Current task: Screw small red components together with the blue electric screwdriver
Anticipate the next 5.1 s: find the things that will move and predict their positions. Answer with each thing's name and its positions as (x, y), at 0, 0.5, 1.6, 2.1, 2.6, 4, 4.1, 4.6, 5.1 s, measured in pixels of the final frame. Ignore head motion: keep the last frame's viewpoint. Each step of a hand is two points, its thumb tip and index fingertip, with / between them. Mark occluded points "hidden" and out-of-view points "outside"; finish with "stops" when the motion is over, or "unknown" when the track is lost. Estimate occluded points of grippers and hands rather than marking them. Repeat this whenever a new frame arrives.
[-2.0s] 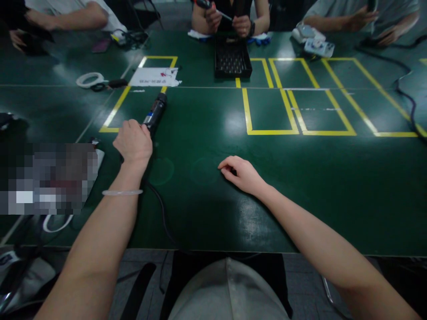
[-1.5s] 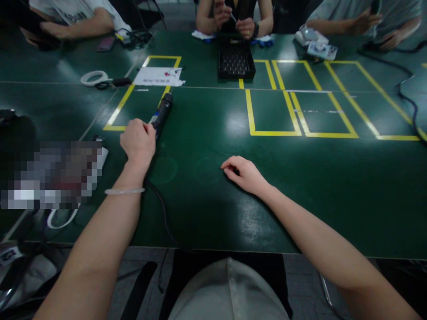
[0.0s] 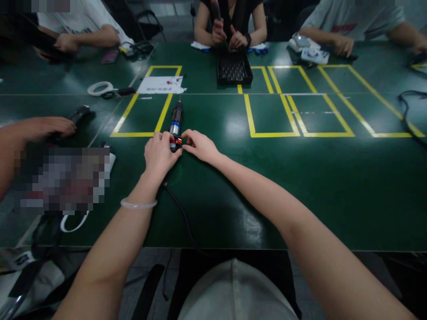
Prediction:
small red and orange component: (179, 141) (180, 140) (235, 163) (234, 166) stops
left hand: (180, 150)/(173, 140) (183, 148)/(175, 140) (233, 167)/(234, 162) (233, 169)/(232, 167) (232, 166)/(233, 165) (234, 168)/(234, 170) (233, 169)/(234, 170) (236, 171)/(235, 174) (232, 170)/(231, 169)
right hand: (184, 146)/(182, 141) (182, 141)/(180, 139) (236, 168)/(236, 160) (236, 166)/(233, 165) (236, 169)/(235, 166) (237, 170)/(235, 165) (236, 171)/(235, 166) (236, 166)/(236, 166) (236, 167)/(235, 166)

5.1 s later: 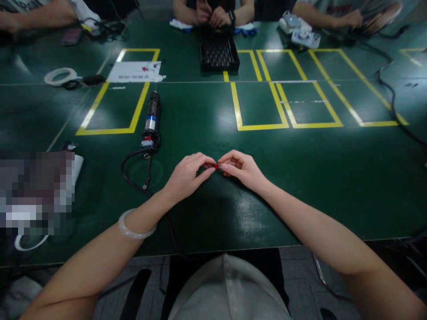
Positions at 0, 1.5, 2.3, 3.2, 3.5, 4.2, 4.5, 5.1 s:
black and blue electric screwdriver: (152, 120) (206, 136) (214, 141) (211, 141) (186, 128) (134, 117) stops
small red and orange component: (218, 166) (218, 164) (215, 167) (206, 164) (183, 150) (135, 135) (139, 129) (210, 173)
left hand: (216, 169)/(215, 168) (204, 167)/(189, 162) (213, 172)/(196, 165) (209, 168)/(195, 152) (189, 153)/(171, 141) (144, 135)/(133, 132) (144, 130)/(142, 127) (212, 165)/(215, 158)
right hand: (218, 167)/(220, 165) (220, 169)/(221, 165) (219, 171)/(217, 170) (222, 168)/(217, 167) (224, 168)/(219, 170) (223, 169)/(218, 171) (223, 169)/(218, 171) (212, 179)/(210, 170)

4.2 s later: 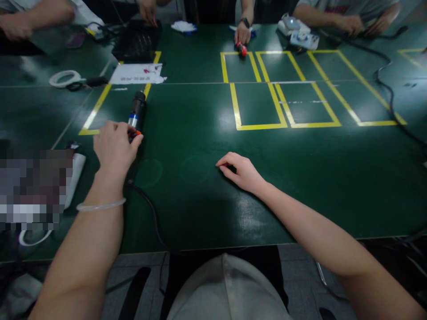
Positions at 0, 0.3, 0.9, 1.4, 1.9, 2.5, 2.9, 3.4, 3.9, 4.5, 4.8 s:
black and blue electric screwdriver: (135, 116) (138, 116) (136, 118) (136, 118) (136, 118) (136, 118) (136, 118) (169, 122) (213, 142) stops
small red and orange component: (136, 134) (140, 128) (208, 171) (214, 165) (213, 167) (217, 163) (218, 165) (217, 163) (217, 166) (215, 166) (213, 166)
left hand: (144, 135)/(134, 132) (145, 130)/(142, 127) (211, 163)/(214, 157) (214, 169)/(210, 165) (212, 170)/(209, 167) (170, 144)/(161, 132) (144, 145)/(128, 144) (172, 152)/(158, 142) (206, 175)/(198, 162) (211, 178)/(202, 162) (213, 171)/(203, 155)
right hand: (222, 168)/(217, 169) (221, 168)/(216, 169) (210, 177)/(208, 169) (214, 172)/(213, 160) (215, 173)/(214, 165) (219, 168)/(218, 162) (219, 169)/(218, 164) (218, 168)/(218, 163) (217, 172)/(220, 168) (217, 171)/(218, 168) (216, 170)/(217, 170)

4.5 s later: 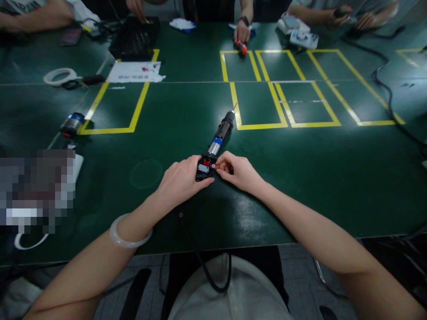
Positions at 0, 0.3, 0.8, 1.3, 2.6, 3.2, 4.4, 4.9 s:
black and blue electric screwdriver: (217, 143) (217, 142) (217, 142) (198, 134) (145, 118) stops
small red and orange component: (216, 166) (214, 166) (212, 165) (190, 156) (143, 130) (214, 173) (217, 168) (218, 167)
left hand: (212, 179)/(203, 162) (214, 171)/(204, 155) (214, 168)/(200, 154) (196, 159)/(177, 144) (150, 132)/(140, 132) (215, 172)/(220, 150) (216, 172)/(214, 166) (156, 142)/(135, 129)

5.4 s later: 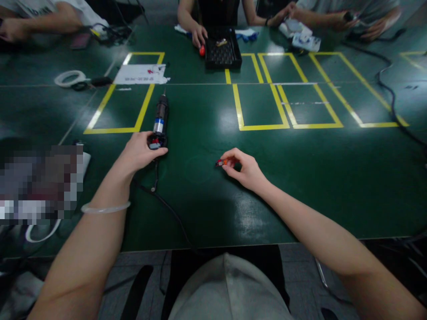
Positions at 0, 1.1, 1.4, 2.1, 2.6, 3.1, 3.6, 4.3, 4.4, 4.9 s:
black and blue electric screwdriver: (159, 122) (213, 141) (214, 141) (214, 142) (211, 137) (177, 120) (149, 110) stops
small red and orange component: (222, 163) (218, 163) (215, 165) (211, 164) (206, 158) (174, 138) (148, 129) (180, 140) (197, 148) (219, 164)
left hand: (168, 149)/(159, 137) (211, 173)/(207, 152) (211, 173)/(208, 152) (215, 166)/(208, 149) (209, 161)/(202, 141) (180, 141)/(169, 128) (156, 130)/(141, 118) (179, 132)/(183, 131) (200, 144)/(203, 137) (217, 156)/(219, 161)
right hand: (224, 167)/(221, 163) (218, 168)/(221, 166) (217, 169)/(218, 166) (219, 169)/(213, 166) (223, 169)/(218, 167) (225, 168)/(219, 168) (225, 168)/(219, 168) (224, 167)/(219, 167) stops

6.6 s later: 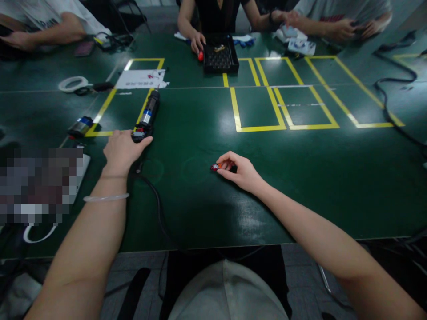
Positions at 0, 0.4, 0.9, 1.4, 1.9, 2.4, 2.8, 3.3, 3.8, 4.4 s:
black and blue electric screwdriver: (147, 115) (149, 115) (198, 131) (217, 142) (216, 140) (217, 140) (208, 135) (154, 117) (138, 115) (137, 115)
small red and orange component: (216, 166) (215, 166) (216, 164) (216, 164) (213, 162) (210, 161) (201, 157) (151, 135) (138, 132) (167, 138)
left hand: (153, 138)/(134, 135) (154, 141)/(141, 137) (192, 159)/(184, 147) (210, 173)/(202, 162) (214, 167)/(201, 147) (213, 165)/(205, 152) (204, 160)/(193, 146) (159, 135)/(142, 130) (147, 130)/(136, 128) (165, 130)/(170, 127)

